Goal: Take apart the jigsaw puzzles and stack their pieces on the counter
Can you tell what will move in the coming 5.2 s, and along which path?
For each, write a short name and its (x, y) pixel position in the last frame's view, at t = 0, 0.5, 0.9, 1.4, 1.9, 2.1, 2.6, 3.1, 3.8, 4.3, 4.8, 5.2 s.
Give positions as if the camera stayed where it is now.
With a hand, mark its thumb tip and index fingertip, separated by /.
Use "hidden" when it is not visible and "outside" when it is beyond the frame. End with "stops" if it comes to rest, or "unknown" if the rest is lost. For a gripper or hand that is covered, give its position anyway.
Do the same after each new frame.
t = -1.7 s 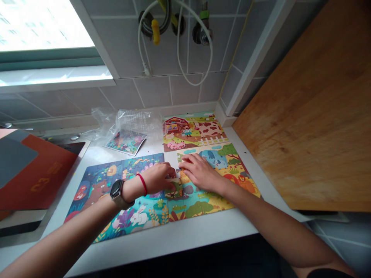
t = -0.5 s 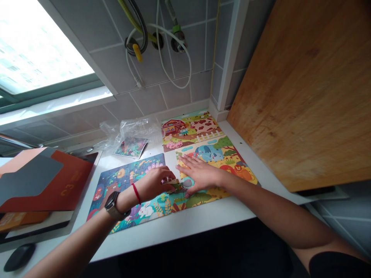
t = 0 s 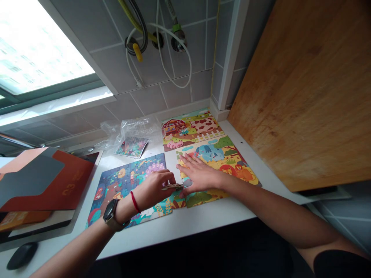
stack of safari jigsaw pieces: (174, 188) (175, 192) (174, 199) (177, 202) (178, 200) (177, 192) (183, 149) (185, 148) (192, 143) stops
left hand: (175, 187)/(173, 189) (175, 192)/(175, 194) (173, 200)/(171, 195) (178, 204)/(181, 194) (179, 205)/(183, 184) (179, 197)/(179, 180) (183, 145)/(181, 140) unknown
right hand: (182, 197)/(176, 165) (181, 197)/(176, 164) (180, 198)/(176, 164) (183, 196)/(176, 165) (189, 153)/(182, 152) (188, 152)/(182, 153) (184, 156)/(183, 151) (187, 151)/(189, 141) (192, 145)/(196, 138) (191, 150)/(195, 142) (191, 149)/(195, 141) (192, 147)/(196, 140)

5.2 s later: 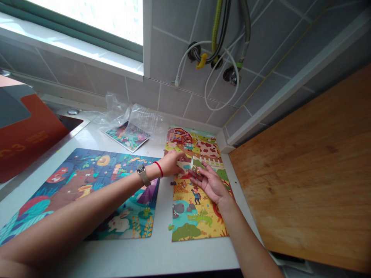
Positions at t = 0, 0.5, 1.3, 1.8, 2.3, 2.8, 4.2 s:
stack of safari jigsaw pieces: (197, 165) (192, 165) (195, 167) (194, 168) (198, 165) (193, 170) (184, 222)
left hand: (183, 172)/(186, 162) (187, 164)/(190, 162) (188, 171)/(191, 165) (180, 185)/(179, 176) (179, 184)/(178, 176) (181, 185)/(179, 177) (184, 187)/(175, 188)
right hand: (198, 169)/(202, 162) (191, 170)/(191, 164) (194, 171)/(193, 165) (195, 169)/(195, 167) (197, 167)/(197, 166) (193, 171)/(193, 169) (192, 228)/(183, 224)

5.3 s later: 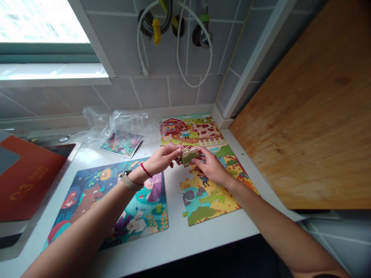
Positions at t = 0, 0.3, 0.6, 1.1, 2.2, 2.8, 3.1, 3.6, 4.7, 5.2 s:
stack of safari jigsaw pieces: (190, 156) (189, 157) (196, 154) (195, 155) (194, 155) (193, 156) (191, 155) (190, 156) (197, 151) (197, 150)
left hand: (185, 151)/(187, 158) (190, 166)/(191, 163) (189, 179)/(183, 164) (190, 192)/(186, 179) (195, 196)/(194, 194) (182, 157)/(183, 153) (185, 152)/(188, 148) (187, 161)/(193, 147) (198, 224)/(192, 201) (196, 225)/(192, 200)
right hand: (191, 160)/(190, 150) (191, 161)/(189, 152) (196, 157)/(195, 152) (195, 157)/(194, 151) (194, 158)/(193, 153) (195, 158)/(194, 153) (192, 158)/(192, 151) (192, 160)/(190, 150) (199, 153)/(198, 148) (199, 153)/(199, 148)

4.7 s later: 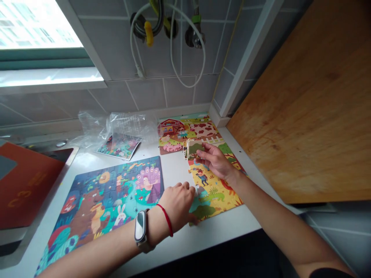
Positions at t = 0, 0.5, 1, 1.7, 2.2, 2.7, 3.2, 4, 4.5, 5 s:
stack of safari jigsaw pieces: (195, 150) (195, 150) (191, 154) (189, 156) (190, 155) (191, 155) (193, 152) (200, 146) (201, 146) (203, 144)
left hand: (198, 223)/(191, 200) (196, 223)/(191, 199) (196, 219)/(191, 205) (178, 157)/(181, 150) (184, 158)/(187, 150) (185, 164)/(186, 151) (188, 162)/(184, 151) (190, 161)/(187, 152) (190, 162)/(186, 151) (193, 156)/(185, 151)
right hand: (197, 152)/(196, 147) (197, 152)/(197, 148) (193, 155)/(193, 151) (191, 158)/(188, 151) (193, 157)/(189, 151) (195, 157)/(192, 151) (198, 154)/(195, 146) (203, 146)/(207, 140) stops

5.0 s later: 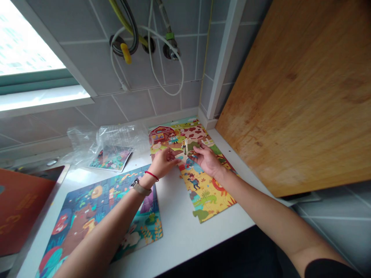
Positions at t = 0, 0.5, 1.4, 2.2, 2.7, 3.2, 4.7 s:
stack of safari jigsaw pieces: (191, 148) (188, 151) (187, 151) (189, 150) (184, 153) (183, 153) (189, 148)
left hand: (183, 161)/(175, 157) (181, 157)/(175, 158) (189, 178)/(185, 166) (189, 174)/(185, 168) (178, 157)/(177, 155) (180, 158)/(182, 150) (195, 198)/(193, 182)
right hand: (193, 149)/(196, 143) (191, 151)/(194, 144) (190, 149)/(191, 145) (192, 148)/(195, 145) (187, 153)/(187, 145) (187, 154)/(185, 145) (191, 148)/(194, 142)

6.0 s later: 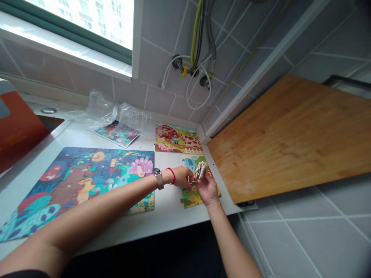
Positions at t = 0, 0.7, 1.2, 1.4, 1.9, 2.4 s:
stack of safari jigsaw pieces: (201, 170) (199, 170) (201, 168) (206, 169) (200, 175) (207, 176)
left hand: (189, 189)/(190, 185) (195, 167)/(191, 173) (197, 164)/(192, 169) (191, 190)/(187, 187) (187, 209)/(187, 190) (189, 179)/(187, 177)
right hand: (204, 170)/(205, 166) (200, 173)/(201, 167) (205, 171)/(206, 166) (210, 172)/(210, 167) (203, 179)/(204, 173) (209, 178)/(209, 174)

